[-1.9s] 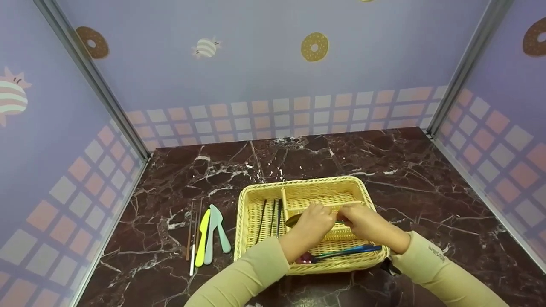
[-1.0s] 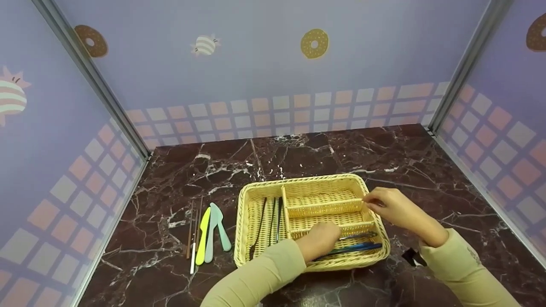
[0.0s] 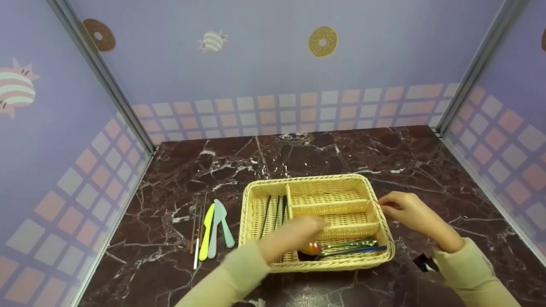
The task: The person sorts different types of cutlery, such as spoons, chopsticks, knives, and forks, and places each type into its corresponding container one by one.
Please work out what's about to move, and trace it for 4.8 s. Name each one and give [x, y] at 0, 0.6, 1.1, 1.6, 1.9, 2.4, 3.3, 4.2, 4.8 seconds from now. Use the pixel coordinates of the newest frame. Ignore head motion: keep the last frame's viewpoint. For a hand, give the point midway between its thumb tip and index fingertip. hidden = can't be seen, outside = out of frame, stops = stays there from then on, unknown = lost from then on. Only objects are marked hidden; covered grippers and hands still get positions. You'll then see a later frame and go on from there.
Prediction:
copper chopstick: [194, 225] [194, 225] [194, 225] [194, 225] [197, 222] [198, 219] [296, 179] [315, 181] [317, 191]
left hand: [312, 221] [188, 239] [188, 244] [191, 242] [191, 236] [192, 228] [271, 181] [245, 185] [203, 209]
right hand: [376, 204] [398, 206] [397, 208] [395, 209] [394, 209] [396, 210] [312, 174] [332, 178] [326, 185]

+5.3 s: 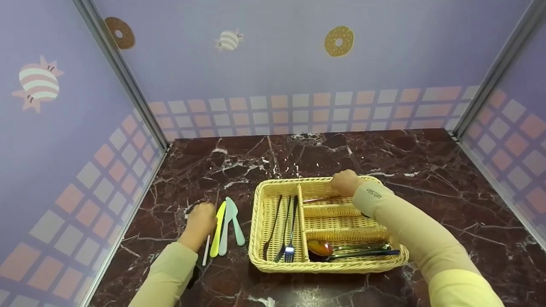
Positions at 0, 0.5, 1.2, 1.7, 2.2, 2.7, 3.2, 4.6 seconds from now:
silver chopstick: [208, 240] [208, 240] [208, 237] [205, 236] [197, 221] [233, 174] [307, 181] [331, 201]
left hand: [209, 212] [203, 229] [200, 239] [198, 239] [193, 225] [219, 192] [282, 182] [242, 190]
right hand: [337, 185] [341, 173] [348, 191] [350, 192] [349, 194] [339, 194] [316, 177] [345, 194]

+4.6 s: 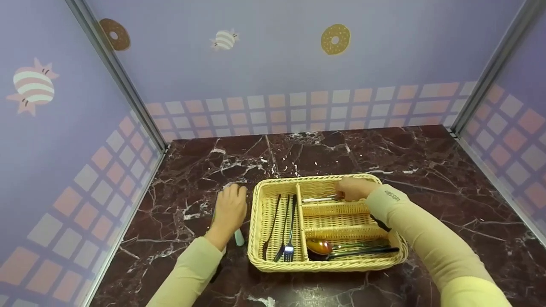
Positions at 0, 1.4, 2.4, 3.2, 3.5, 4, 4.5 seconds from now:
copper chopstick: [212, 218] [212, 218] [212, 215] [221, 204] [248, 186] [290, 203] [303, 207]
left hand: [240, 190] [205, 232] [202, 231] [218, 211] [240, 204] [282, 209] [292, 215]
right hand: [344, 192] [332, 188] [348, 191] [340, 196] [327, 192] [305, 175] [312, 185]

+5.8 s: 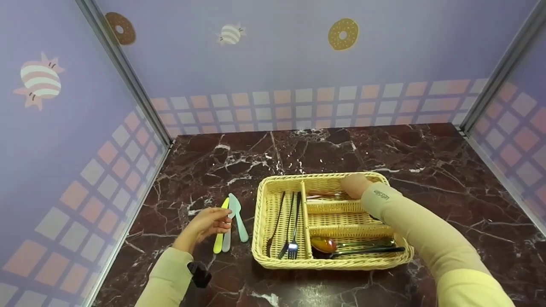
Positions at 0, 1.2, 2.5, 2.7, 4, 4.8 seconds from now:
yellow plastic knife: [221, 230] [221, 230] [229, 208] [239, 201] [341, 186] [338, 199]
left hand: [228, 209] [214, 226] [219, 218] [230, 209] [282, 194] [222, 208]
right hand: [345, 185] [345, 179] [347, 192] [340, 192] [333, 180] [335, 190]

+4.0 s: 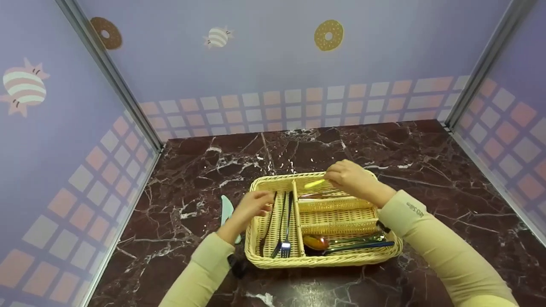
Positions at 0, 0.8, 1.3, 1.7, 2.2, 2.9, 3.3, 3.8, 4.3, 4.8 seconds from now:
yellow plastic knife: [326, 181] [327, 195] hidden hidden hidden hidden hidden hidden hidden hidden
pale blue plastic knife: [224, 213] [224, 213] [224, 213] [224, 213] [224, 213] [220, 224] [219, 207] [239, 179] [296, 175] [298, 178]
left hand: [273, 193] [214, 210] [211, 212] [213, 219] [217, 235] [218, 236] [219, 219] [235, 191] [272, 184] [286, 181]
right hand: [323, 178] [326, 188] [327, 182] [327, 175] [318, 191] [318, 194] [319, 192] [312, 186] [292, 175] [303, 179]

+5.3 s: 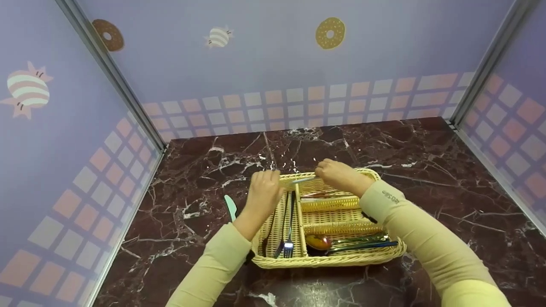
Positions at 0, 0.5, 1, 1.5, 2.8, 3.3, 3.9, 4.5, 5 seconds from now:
pale blue plastic knife: [317, 177] [330, 181] [332, 192] [332, 192] [329, 192] [334, 184] [340, 200] [342, 219] hidden
left hand: [277, 176] [245, 187] [242, 191] [225, 200] [221, 212] [249, 197] [320, 200] [314, 217] [301, 213]
right hand: [319, 172] [328, 178] [329, 177] [329, 170] [327, 188] [334, 183] [337, 198] [338, 193] [331, 188]

